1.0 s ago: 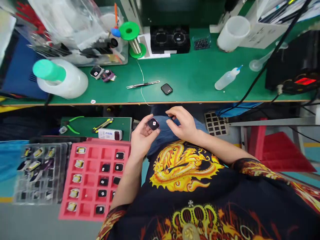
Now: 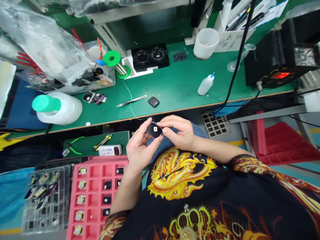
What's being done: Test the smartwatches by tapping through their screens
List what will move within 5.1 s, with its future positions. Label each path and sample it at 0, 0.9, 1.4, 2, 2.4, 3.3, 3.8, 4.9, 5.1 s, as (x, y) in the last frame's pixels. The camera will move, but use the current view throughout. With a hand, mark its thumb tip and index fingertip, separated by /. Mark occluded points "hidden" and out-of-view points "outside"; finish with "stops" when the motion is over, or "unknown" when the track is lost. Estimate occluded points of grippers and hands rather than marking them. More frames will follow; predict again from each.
purple smartwatch body with black screen: (154, 129) (151, 132) (153, 132) (160, 138) (152, 131) (152, 133) stops
left hand: (163, 140)/(150, 120) (161, 140)/(148, 123) (163, 137)/(149, 127) (154, 135)/(160, 135) (146, 133)/(150, 124) (148, 135)/(151, 126) stops
right hand: (162, 130)/(157, 128) (159, 135)/(154, 130) (155, 128)/(154, 127) (155, 128)/(153, 131) (162, 139)/(155, 132) (161, 145)/(156, 138) (159, 145)/(155, 138) (157, 147)/(152, 139) (159, 146)/(155, 135)

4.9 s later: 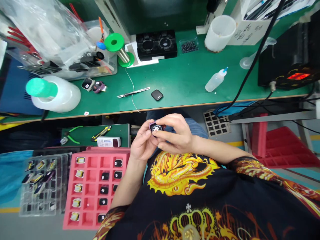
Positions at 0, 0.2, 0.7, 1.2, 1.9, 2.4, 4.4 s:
purple smartwatch body with black screen: (155, 129) (155, 129) (154, 127) (155, 127) (155, 132) (158, 127) (149, 127)
left hand: (151, 131)/(151, 121) (150, 131)/(151, 121) (149, 130)/(150, 120) (150, 130)/(151, 120) (146, 122)/(158, 123) (148, 122)/(159, 124) (139, 115)/(153, 125)
right hand: (159, 144)/(155, 135) (162, 142)/(158, 130) (161, 149)/(155, 133) (158, 144)/(155, 132) (154, 142)/(151, 126) (153, 134)/(156, 123) (154, 138)/(152, 120)

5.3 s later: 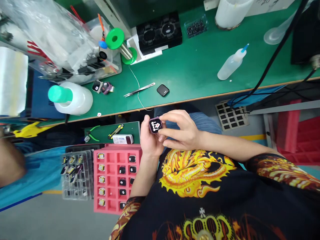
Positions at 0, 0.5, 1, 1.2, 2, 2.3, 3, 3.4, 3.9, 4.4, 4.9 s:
left hand: (144, 114)/(161, 124) (144, 114)/(159, 122) (145, 113)/(160, 121) (146, 111)/(160, 122) (151, 112)/(161, 120) (150, 112)/(160, 120) (150, 113)/(160, 118) (151, 112)/(161, 120) (150, 113)/(162, 118) (150, 112)/(164, 123) (145, 114)/(159, 120)
right hand: (163, 145)/(161, 133) (163, 144)/(160, 134) (164, 141)/(163, 131) (164, 140)/(162, 126) (165, 137)/(163, 123) (165, 139)/(162, 124) (165, 139)/(162, 127) (164, 138)/(162, 126) (165, 142)/(162, 130) (168, 134)/(166, 122) (163, 137)/(158, 123)

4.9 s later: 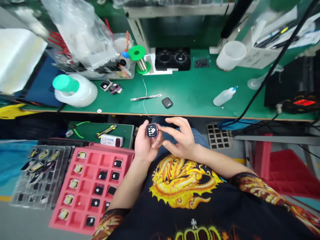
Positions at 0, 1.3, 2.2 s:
purple smartwatch body with black screen: (152, 131) (151, 136) (165, 135)
left hand: (148, 118)/(160, 127) (146, 126)/(158, 135) (161, 134)/(167, 131)
right hand: (162, 142)/(160, 129) (182, 119)/(184, 117) (180, 118)/(181, 118)

